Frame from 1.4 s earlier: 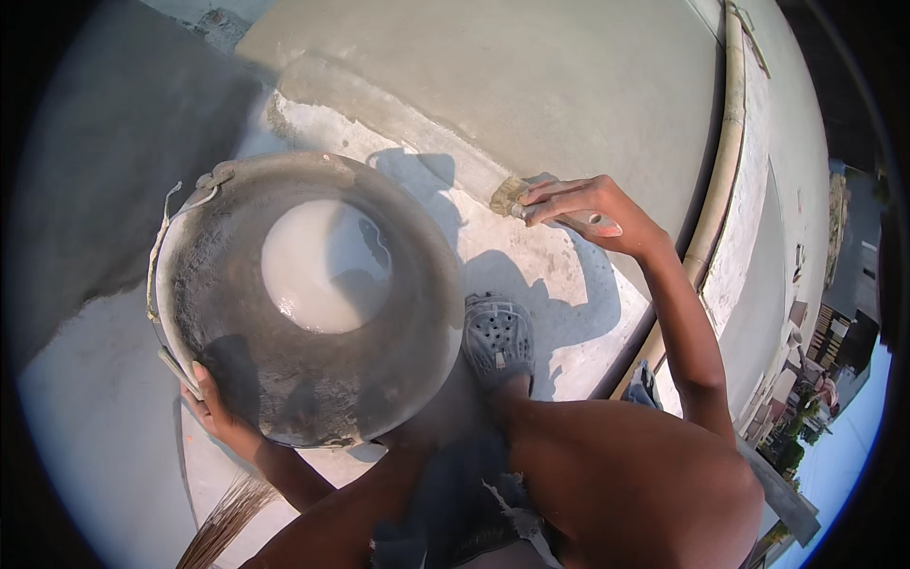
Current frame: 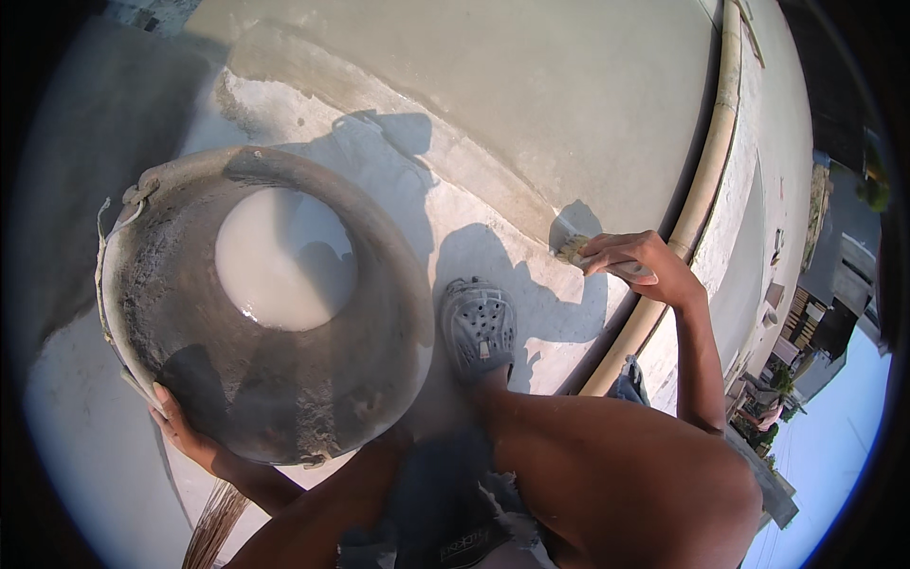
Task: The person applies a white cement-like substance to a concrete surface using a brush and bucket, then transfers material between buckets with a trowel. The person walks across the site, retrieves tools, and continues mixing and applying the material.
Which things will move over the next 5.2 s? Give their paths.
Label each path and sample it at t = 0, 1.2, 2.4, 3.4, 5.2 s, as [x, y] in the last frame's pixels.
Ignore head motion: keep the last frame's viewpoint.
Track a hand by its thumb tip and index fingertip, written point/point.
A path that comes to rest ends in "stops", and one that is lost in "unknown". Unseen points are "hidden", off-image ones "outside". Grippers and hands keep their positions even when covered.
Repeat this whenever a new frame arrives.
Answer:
cement-stained gray bucket: [267, 302] [265, 298] [278, 304] [270, 306] [222, 304]
flat paintbrush with red-tipped handle: [597, 257] [605, 264] [380, 84] [491, 176] [618, 288]
left hand: [155, 395]/[154, 383] [156, 391]/[150, 379] [164, 388]/[158, 374] [162, 387]/[159, 375] [154, 389]/[153, 362]
right hand: [621, 273]/[592, 268] [613, 274]/[595, 270] [406, 83]/[374, 95] [515, 178]/[489, 184] [621, 283]/[620, 276]

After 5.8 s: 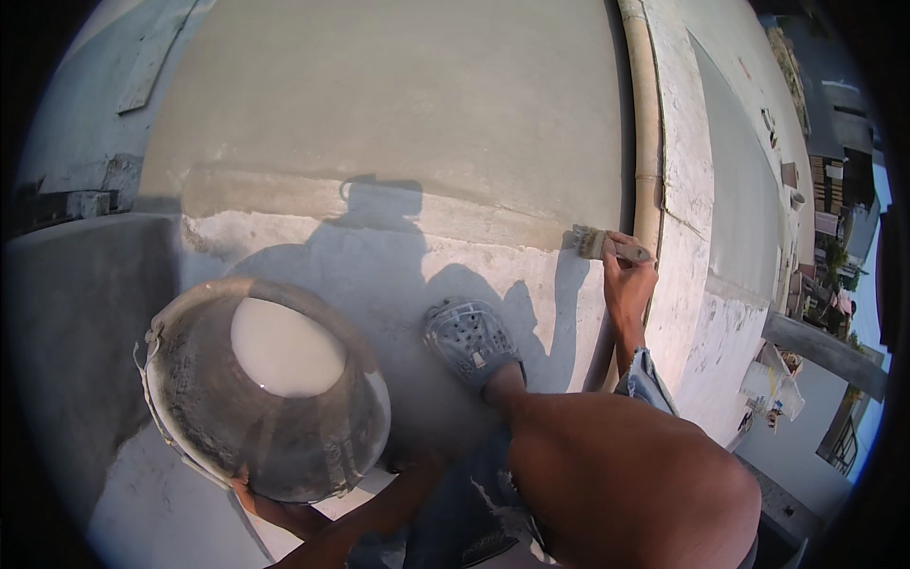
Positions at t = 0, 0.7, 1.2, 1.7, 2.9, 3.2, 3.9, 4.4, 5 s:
cement-stained gray bucket: [267, 388] [256, 397] [262, 401] [261, 401] [258, 410] [267, 400] [266, 405] [275, 395] [274, 397]
flat paintbrush with red-tipped handle: [610, 246] [601, 244] [575, 245] [581, 246] [544, 245] [637, 253] [530, 219] [553, 232] [483, 226]
left hand: [234, 472]/[237, 453] [232, 480]/[231, 462] [232, 489]/[231, 469] [229, 490]/[231, 471] [229, 494]/[230, 477] [251, 497]/[236, 474] [234, 491]/[238, 474] [233, 485]/[245, 473] [239, 484]/[243, 467]
right hand: [600, 240]/[601, 235] [604, 244]/[606, 237] [575, 251]/[576, 241] [581, 248]/[582, 239] [546, 251]/[547, 240] [625, 250]/[626, 246] [527, 220]/[524, 210] [538, 232]/[538, 217] [485, 233]/[481, 218]

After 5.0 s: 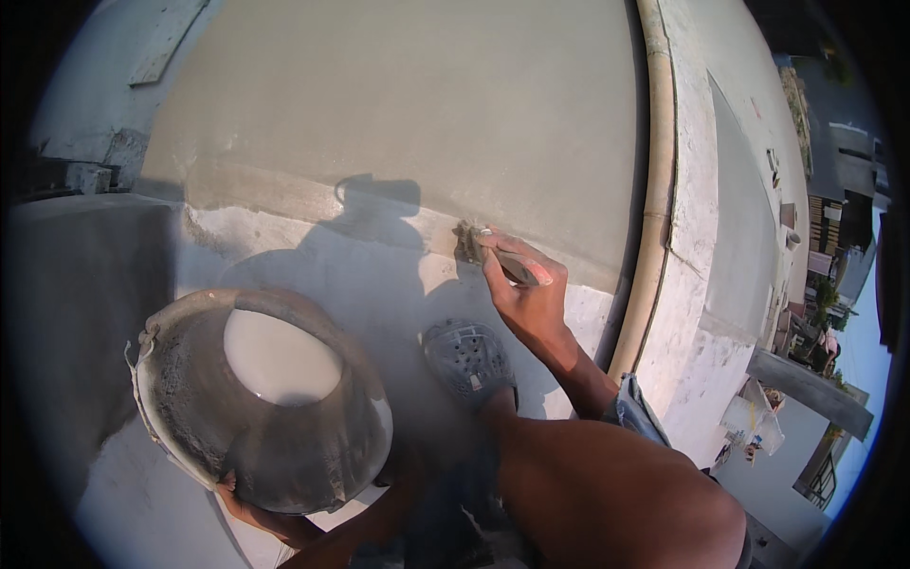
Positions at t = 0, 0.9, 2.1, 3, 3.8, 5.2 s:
cement-stained gray bucket: [264, 398] [270, 398] [277, 386] [277, 385] [277, 383] [287, 370]
flat paintbrush with red-tipped handle: [499, 252] [523, 152] [516, 120] [484, 104] [501, 62] [359, 443]
left hand: [222, 483]/[227, 466] [224, 476]/[225, 454] [229, 471]/[227, 449] [229, 474]/[232, 463] [228, 471]/[232, 458] [244, 467]/[246, 460]
right hand: [500, 258]/[498, 243] [528, 144]/[525, 140] [515, 109]/[514, 104] [484, 90]/[482, 85] [498, 53]/[498, 49] [373, 449]/[330, 442]

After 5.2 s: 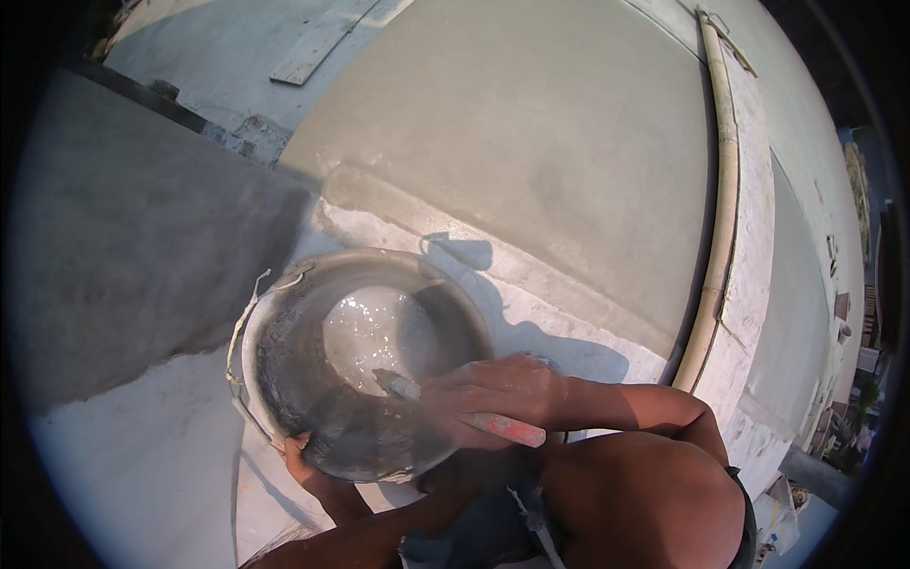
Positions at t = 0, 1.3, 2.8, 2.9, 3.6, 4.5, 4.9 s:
cement-stained gray bucket: [367, 364] [363, 370] [347, 375] [348, 375] [340, 374] stops
flat paintbrush with red-tipped handle: [449, 407] [640, 162] [387, 404] stops
left hand: [295, 436]/[298, 431] [288, 440]/[294, 436] stops
right hand: [454, 420]/[432, 396] [640, 172]/[647, 154] [395, 455]/[382, 432] [397, 449]/[383, 426] [403, 439]/[387, 417] [399, 429]/[394, 408] [403, 438]/[390, 417]

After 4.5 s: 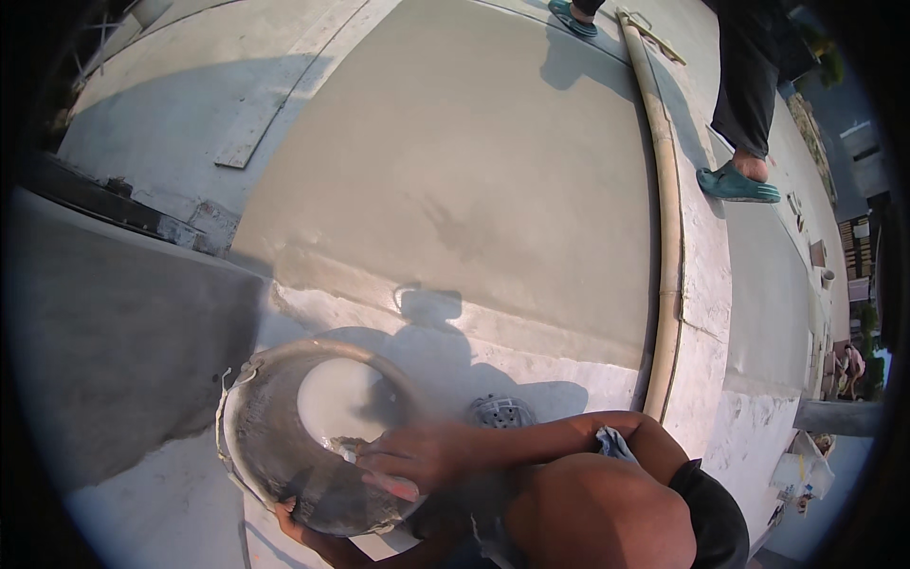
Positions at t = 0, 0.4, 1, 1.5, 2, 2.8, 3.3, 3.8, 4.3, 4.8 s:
cement-stained gray bucket: [327, 437] [327, 431] [322, 432] [333, 434] [323, 443] [321, 452] [323, 462] [323, 463] [315, 457] [313, 452]
flat paintbrush with red-tipped handle: [370, 464] [363, 465] [381, 480] [538, 285] [574, 340] [666, 364] [644, 362] [639, 362] [624, 360] [602, 361]
left hand: [284, 503]/[286, 495] [283, 499]/[284, 491] [280, 496]/[288, 498] [283, 506]/[286, 504] [279, 507]/[284, 507] [271, 517]/[280, 514] [271, 531]/[279, 527] [270, 530]/[278, 526] [268, 522]/[276, 519] [269, 514]/[276, 510]
right hand: [378, 480]/[368, 462] [380, 488]/[364, 471] [386, 481]/[372, 464] [549, 277]/[540, 267] [573, 337]/[578, 329] [660, 363]/[664, 354] [642, 362]/[642, 353] [635, 365]/[632, 353] [618, 367]/[615, 353] [604, 364]/[600, 349]

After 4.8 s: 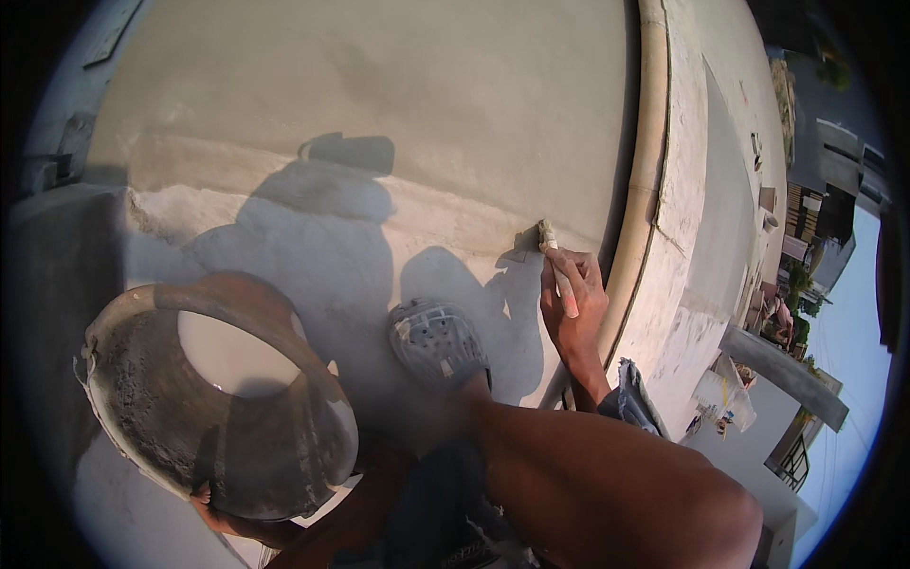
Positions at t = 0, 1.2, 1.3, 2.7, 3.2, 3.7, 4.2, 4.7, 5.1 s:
cement-stained gray bucket: [222, 397] [246, 369] [246, 369] [255, 358] [258, 364] stops
flat paintbrush with red-tipped handle: [557, 265] [311, 168] [332, 168] [156, 116] [166, 115] [146, 121] [142, 130] [158, 135] [136, 143]
left hand: [202, 489]/[207, 482] [212, 477]/[218, 479] [212, 477]/[219, 479] [223, 463]/[218, 455] [231, 466]/[199, 435] stops
right hand: [558, 268]/[556, 250] [311, 178]/[302, 161] [321, 172]/[313, 155] [148, 122]/[156, 117] [165, 119]/[181, 112] [136, 128]/[138, 123] [131, 138]/[134, 133] [144, 140]/[146, 134] [129, 148]/[129, 141]

